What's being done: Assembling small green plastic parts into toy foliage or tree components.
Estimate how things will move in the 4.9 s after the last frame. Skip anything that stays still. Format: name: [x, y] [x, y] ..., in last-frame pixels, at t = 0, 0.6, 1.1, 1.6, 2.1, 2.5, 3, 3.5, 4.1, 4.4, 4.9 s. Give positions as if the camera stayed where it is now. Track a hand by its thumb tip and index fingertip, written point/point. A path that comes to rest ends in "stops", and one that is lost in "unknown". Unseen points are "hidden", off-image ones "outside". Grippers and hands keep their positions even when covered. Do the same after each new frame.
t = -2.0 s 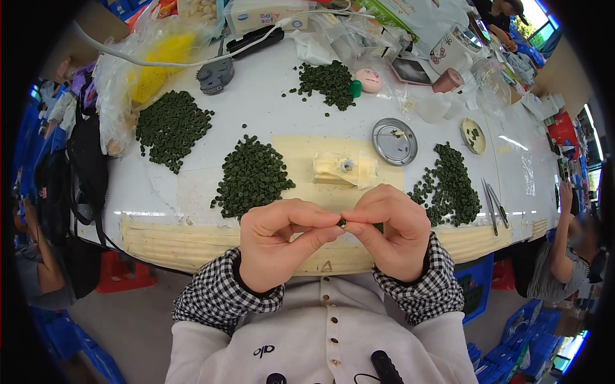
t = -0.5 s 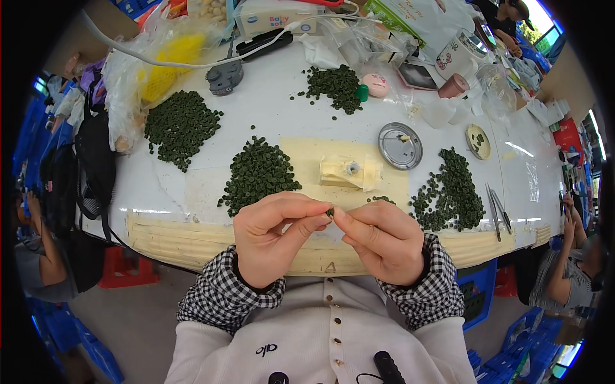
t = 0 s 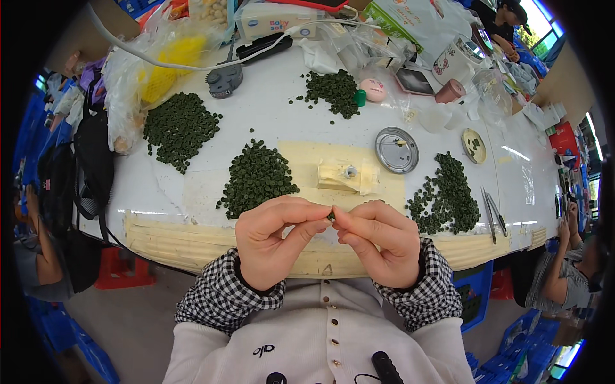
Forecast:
small round green plastic part: [332, 217] [330, 211] [324, 206] [330, 211] [330, 212] [327, 210] [320, 202] [328, 210] [329, 215] stops
thin glue applicator needle: [351, 170] [351, 170] [350, 171] [353, 206] [348, 207] [364, 172] [350, 169] stops
left hand: [320, 225]/[324, 212] [318, 220]/[323, 205] [314, 216]/[318, 199] [319, 218]/[322, 205] [320, 219]/[323, 206] [316, 218]/[319, 205] [312, 214]/[315, 196] [319, 218]/[323, 202] [320, 224]/[325, 207] stops
right hand: [343, 237]/[333, 209] [345, 234]/[339, 204] [357, 181]/[361, 169] [360, 200]/[360, 188] [354, 205]/[355, 194] [377, 170]/[383, 164] [365, 200]/[359, 177] [350, 235]/[333, 204] [354, 237]/[334, 209] stops

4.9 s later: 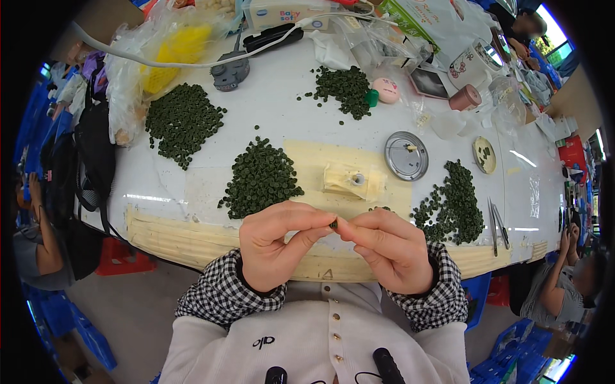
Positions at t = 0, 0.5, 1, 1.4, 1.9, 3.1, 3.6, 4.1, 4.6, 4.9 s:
small round green plastic part: [333, 225] [333, 225] [333, 226] [333, 223] [334, 221] [345, 238] [331, 225] stops
left hand: [324, 231]/[331, 217] [323, 230]/[331, 216] [323, 231]/[331, 217] [324, 230]/[329, 212] [324, 229]/[328, 213] [336, 241]/[339, 229] [321, 232]/[325, 221] [294, 203]/[298, 188] [287, 193]/[287, 188] [283, 197]/[288, 190]
right hand: [357, 246]/[338, 219] [356, 247]/[337, 220] [354, 249]/[338, 224] [353, 247]/[339, 219] [355, 245]/[339, 216] [352, 241]/[352, 233] [371, 230]/[371, 213] [422, 210]/[425, 206] [428, 213]/[431, 207] [423, 210]/[426, 207]

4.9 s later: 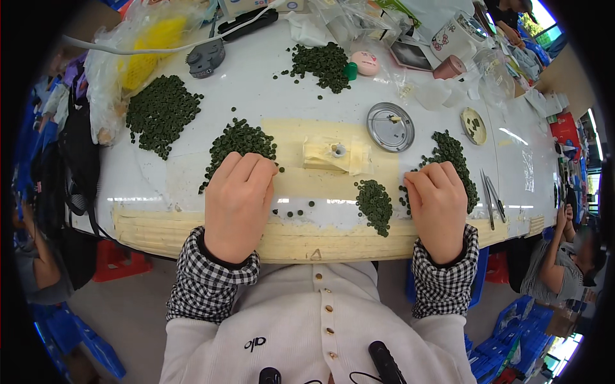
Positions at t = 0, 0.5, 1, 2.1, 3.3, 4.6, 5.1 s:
small round green plastic part: hidden [279, 182] [324, 208] [332, 215] [322, 200] [321, 198] [316, 189]
left hand: [263, 177]/[267, 169] [275, 190]/[282, 172] [312, 212]/[321, 197] [317, 227]/[321, 213] [310, 211]/[311, 194] [310, 207]/[314, 191] [305, 199]/[306, 183]
right hand: [412, 182]/[415, 179] [415, 186]/[416, 177] [344, 215]/[340, 199] [339, 225]/[331, 205] [336, 220]/[326, 199] [339, 217]/[323, 196] [354, 180]/[354, 153]

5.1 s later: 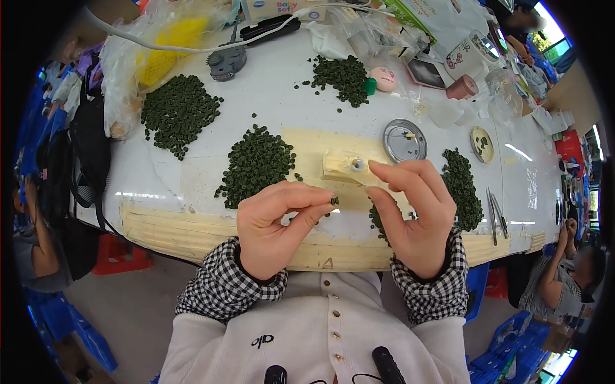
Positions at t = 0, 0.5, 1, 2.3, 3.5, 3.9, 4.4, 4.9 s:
thin glue applicator needle: [358, 161] [369, 162] [356, 202] [356, 201] [357, 159] stops
small round green plastic part: [334, 201] [335, 201] [338, 207] [339, 207] [334, 200] [336, 202] [337, 204] [337, 214]
left hand: [323, 209]/[326, 194] [321, 210]/[326, 197] [326, 214]/[329, 202] [327, 215]/[330, 201] [321, 209]/[326, 193] [320, 206]/[330, 194] [324, 210]/[329, 197] [324, 218]/[329, 209]
right hand: [371, 194]/[374, 169] [383, 166]/[390, 154] [361, 197]/[363, 186] [361, 198]/[365, 189] [355, 229]/[343, 198] [353, 228]/[344, 201] [355, 229]/[344, 201] [417, 187]/[421, 181]

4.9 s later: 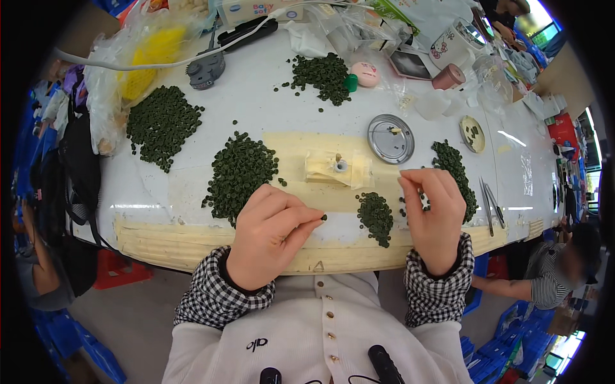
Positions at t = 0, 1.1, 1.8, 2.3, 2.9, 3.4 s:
small round green plastic part: hidden hidden [295, 193] [324, 213] [321, 215] [325, 220]
left hand: [311, 222]/[315, 212] [275, 191]/[278, 180] [283, 195]/[287, 184] [311, 215]/[325, 203] [312, 220]/[315, 209] [314, 226]/[322, 211]
right hand: [406, 184]/[410, 178] [399, 200]/[400, 193] [358, 214]/[350, 200] [351, 224]/[344, 210] [345, 225]/[341, 207] [341, 221]/[341, 209]

